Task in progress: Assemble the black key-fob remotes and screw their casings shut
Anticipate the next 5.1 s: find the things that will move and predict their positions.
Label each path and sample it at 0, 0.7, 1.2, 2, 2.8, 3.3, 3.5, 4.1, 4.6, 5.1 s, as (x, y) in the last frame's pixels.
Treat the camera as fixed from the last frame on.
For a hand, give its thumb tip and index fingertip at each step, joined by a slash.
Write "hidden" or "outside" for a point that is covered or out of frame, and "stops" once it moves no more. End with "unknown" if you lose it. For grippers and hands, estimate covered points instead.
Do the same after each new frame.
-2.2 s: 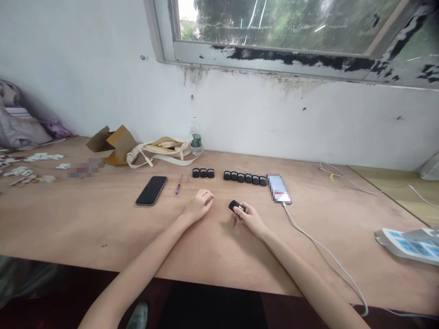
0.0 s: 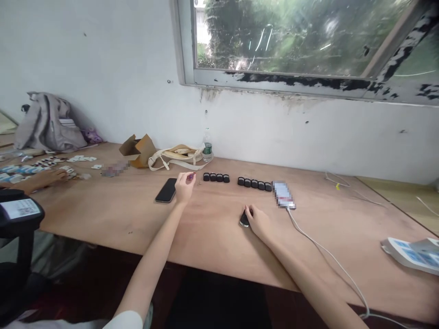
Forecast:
small screwdriver with red and purple handle: (191, 178) (191, 175) (193, 177) (194, 178) (207, 179) (225, 195) (226, 196) (223, 194) (224, 199) (224, 201)
left hand: (194, 175)/(194, 173) (189, 171)/(188, 169) (192, 173)/(191, 171) (195, 174)/(194, 171) (204, 173)/(203, 171) (222, 183)/(220, 187) (223, 185)/(222, 189) (219, 183)/(218, 188) (222, 187)/(219, 192) (221, 188)/(219, 192)
right hand: (247, 207)/(248, 215) (240, 219)/(235, 213) (240, 218)/(235, 214) (240, 218)/(236, 214) (240, 217)/(236, 214) (238, 218)/(238, 207) (238, 218)/(238, 207) (247, 221)/(242, 219) (238, 222)/(234, 216) (238, 221)/(235, 216)

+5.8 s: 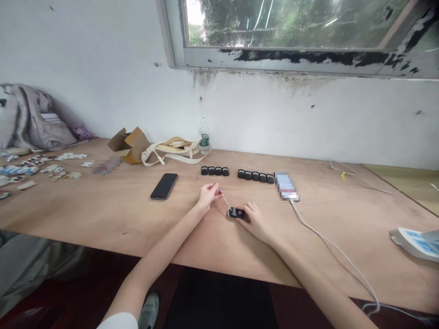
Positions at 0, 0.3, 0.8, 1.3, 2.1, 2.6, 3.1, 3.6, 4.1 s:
left hand: (220, 183)/(218, 187) (220, 183)/(218, 187) (220, 183)/(218, 188) (221, 183)/(218, 188) (221, 184)/(219, 188) (216, 180)/(214, 184) (216, 178)/(214, 185) (221, 179)/(220, 177) (231, 190)/(231, 188)
right hand: (239, 216)/(236, 211) (238, 216)/(236, 211) (238, 216)/(235, 211) (238, 216)/(234, 210) (239, 219)/(230, 213) (239, 218)/(227, 213) (237, 217)/(229, 214) (238, 213)/(235, 208) (238, 214)/(235, 208)

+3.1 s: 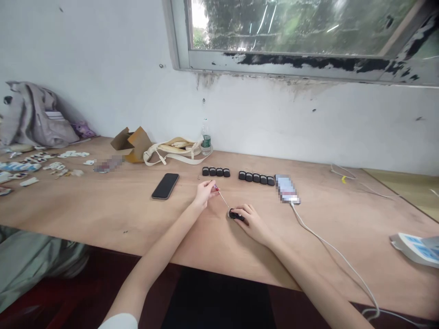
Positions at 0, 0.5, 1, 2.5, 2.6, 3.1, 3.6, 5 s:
small screwdriver with red and purple handle: (219, 192) (225, 188) (233, 197) stops
left hand: (218, 179)/(215, 186) (223, 180)/(222, 178) (232, 191)/(233, 189) (234, 193)/(234, 190) (236, 195)/(235, 190) (238, 192)/(236, 186) (238, 191)/(236, 189) (237, 192)/(238, 190)
right hand: (238, 218)/(230, 215) (239, 215)/(236, 209) stops

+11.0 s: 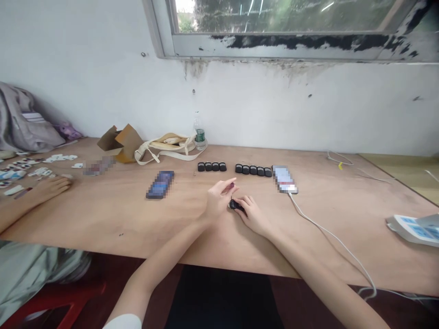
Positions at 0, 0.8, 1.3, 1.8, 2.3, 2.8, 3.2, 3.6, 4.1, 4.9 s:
black key-fob remote: (237, 206) (237, 205) (237, 203) (244, 198) (243, 196) (240, 186) (241, 191) (247, 190) (244, 191) (242, 192)
small screwdriver with red and purple handle: (232, 190) (232, 190) (235, 189) (208, 181) (198, 176) (194, 175) (192, 174) (186, 172) stops
left hand: (237, 188)/(236, 179) (236, 185)/(239, 186) (239, 187)/(243, 190) (207, 171)/(205, 167) (195, 168)/(192, 165) (191, 167)/(188, 164) (190, 167)/(187, 165) (184, 165)/(180, 163) stops
right hand: (237, 208)/(232, 201) (238, 208)/(231, 199) (239, 205)/(230, 202) (245, 192)/(242, 195) (241, 197)/(240, 191) (235, 189)/(238, 190) (237, 193)/(236, 190) (247, 182)/(244, 188) (241, 187)/(242, 189) (241, 188)/(240, 190)

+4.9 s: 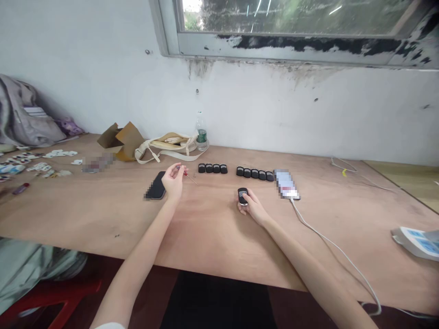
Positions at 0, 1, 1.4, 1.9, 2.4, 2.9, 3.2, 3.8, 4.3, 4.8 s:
black key-fob remote: (243, 196) (243, 195) (239, 194) (234, 170) stops
black key-fob remote: (240, 172) (240, 172) (240, 172) (240, 172) (240, 172) (243, 169) (240, 204) (240, 210) stops
right hand: (242, 193)/(241, 194) (239, 196)/(239, 193) (236, 197)/(236, 195) (232, 163)/(233, 166) (232, 162)/(234, 164) (240, 167)/(238, 166) (239, 197)/(239, 197) (241, 211)/(238, 203) (239, 214)/(234, 206) (238, 213)/(234, 206)

